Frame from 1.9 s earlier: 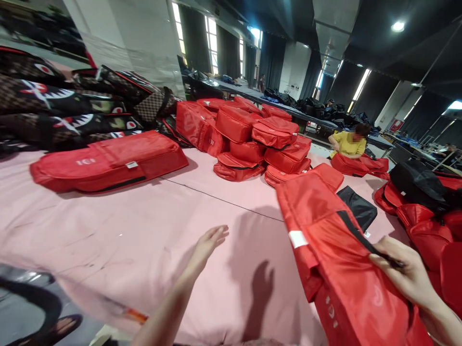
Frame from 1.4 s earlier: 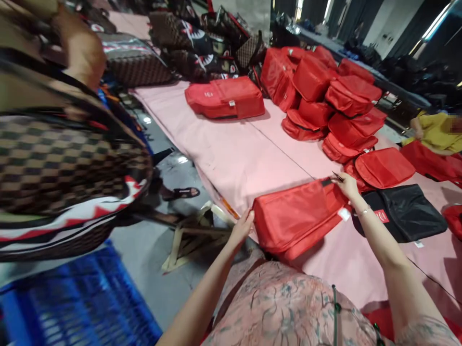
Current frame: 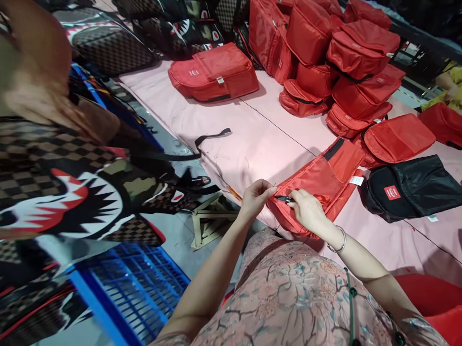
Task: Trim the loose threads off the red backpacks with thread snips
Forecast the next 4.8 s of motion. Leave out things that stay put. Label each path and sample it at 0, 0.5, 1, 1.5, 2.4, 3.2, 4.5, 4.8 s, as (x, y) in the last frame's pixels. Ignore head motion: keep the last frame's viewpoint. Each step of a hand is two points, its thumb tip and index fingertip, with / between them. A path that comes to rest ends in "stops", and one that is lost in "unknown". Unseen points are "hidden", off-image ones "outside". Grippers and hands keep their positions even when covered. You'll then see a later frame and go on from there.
red backpack with black strip and white tag: (322, 185) (322, 186) (319, 188) (317, 174) (320, 173) stops
black thread snips: (284, 199) (285, 202) (347, 214) (339, 195) (334, 213) (328, 223) (349, 217) (350, 213)
left hand: (278, 190)/(271, 192) (278, 190)/(272, 193) (304, 221)/(305, 216) (314, 204)/(313, 207) (318, 204)/(316, 207) (308, 226)/(308, 231) (318, 226)/(323, 225) (326, 206)/(327, 208)
right hand: (291, 202)/(288, 200) (292, 204)/(288, 201) (335, 217)/(341, 207) (330, 198)/(334, 188) (333, 218)/(334, 210) (331, 228)/(326, 221) (346, 221)/(346, 214) (346, 216)/(348, 212)

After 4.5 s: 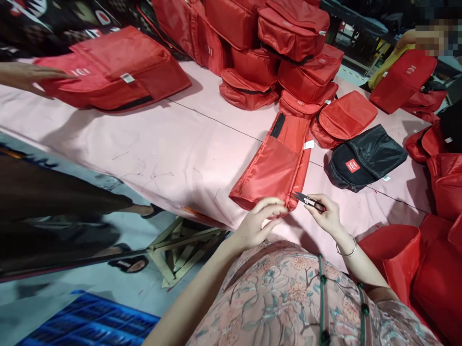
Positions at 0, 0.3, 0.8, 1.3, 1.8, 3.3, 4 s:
red backpack with black strip and white tag: (275, 163) (276, 165) (278, 165) (280, 170) (277, 168) (285, 167) (284, 160)
black thread snips: (309, 201) (310, 197) (308, 197) (311, 191) (309, 181) (327, 178) (329, 173)
left hand: (278, 220)/(285, 217) (286, 197)/(288, 199) (290, 189)/(288, 193) (251, 179)/(243, 167) (248, 190)/(252, 188) (265, 215)/(270, 210) (243, 248)/(242, 232)
right hand: (307, 206)/(307, 199) (307, 201)/(309, 196) (304, 199)/(307, 196) (311, 197)/(311, 193) (299, 186)/(307, 176) (320, 179)/(322, 175) (321, 175)/(323, 172)

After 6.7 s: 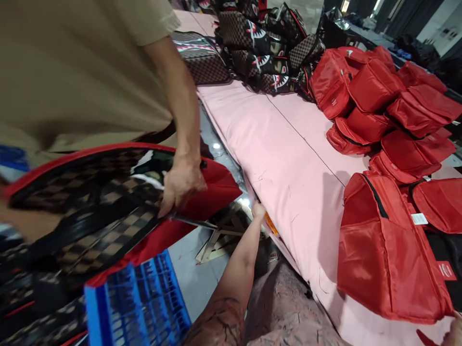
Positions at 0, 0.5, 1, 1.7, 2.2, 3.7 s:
black thread snips: hidden hidden hidden (330, 249) (341, 252) (323, 252)
black smartphone: hidden hidden (260, 217) (317, 250) (328, 262) (314, 265)
left hand: (262, 204)/(261, 202) (256, 195)/(254, 198) (256, 222)/(257, 229) (327, 284)/(315, 281) (316, 289)/(312, 283) (327, 300)/(314, 280)

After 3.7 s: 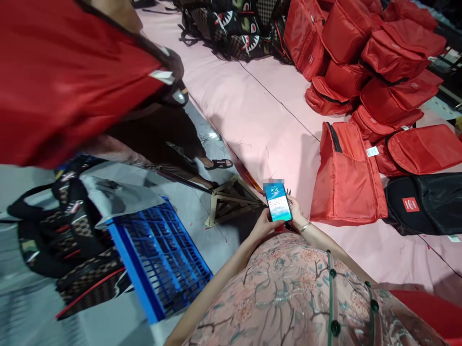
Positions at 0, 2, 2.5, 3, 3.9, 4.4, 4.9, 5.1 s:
left hand: (283, 222)/(277, 212) (273, 201)/(275, 203) (274, 204)/(276, 206) stops

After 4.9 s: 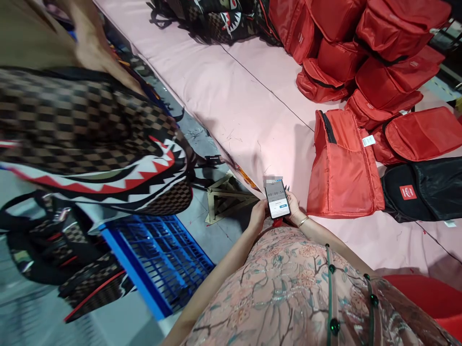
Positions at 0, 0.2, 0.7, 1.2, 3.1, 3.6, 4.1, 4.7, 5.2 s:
black thread snips: (287, 189) (286, 190) (286, 189) (287, 188) (289, 203) (292, 179) (292, 182) (293, 186) (287, 192)
black smartphone: (277, 198) (277, 198) (276, 197) (277, 197) (230, 177) (276, 182) (277, 185) (274, 190) (264, 192)
left hand: (271, 200)/(272, 202) (271, 201)/(272, 202) (271, 200)/(271, 202) (271, 199)/(272, 200) (227, 176)/(230, 181) (267, 181)/(270, 186) (270, 184)/(272, 187) (267, 190)/(270, 192) (258, 193)/(260, 195)
right hand: (284, 191)/(278, 193) (283, 191)/(277, 194) (283, 190)/(277, 193) (283, 190)/(277, 193) (281, 205)/(282, 206) (286, 177)/(285, 186) (287, 180)/(283, 184) (286, 185)/(285, 190) (279, 195)/(277, 196)

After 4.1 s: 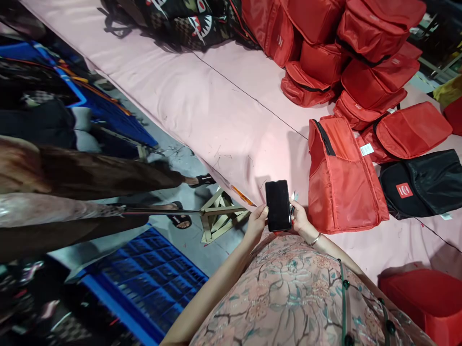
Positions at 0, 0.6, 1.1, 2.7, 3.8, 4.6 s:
red backpack with black strip and white tag: (344, 177) (344, 177) (344, 177) (338, 182) (329, 184) (315, 165)
black thread snips: (293, 199) (294, 202) (289, 209) (387, 236) (382, 217) (355, 204)
black smartphone: (278, 205) (275, 209) (265, 212) hidden hidden hidden
left hand: (271, 208)/(274, 208) (268, 212)/(271, 213) (258, 215)/(261, 215) (240, 170)/(242, 169) (324, 198)/(320, 186) (334, 196)/(336, 192)
right hand: (288, 198)/(285, 202) (287, 202)/(286, 207) (281, 213)/(279, 214) (377, 226)/(374, 219) (374, 210)/(368, 200) (349, 200)/(343, 191)

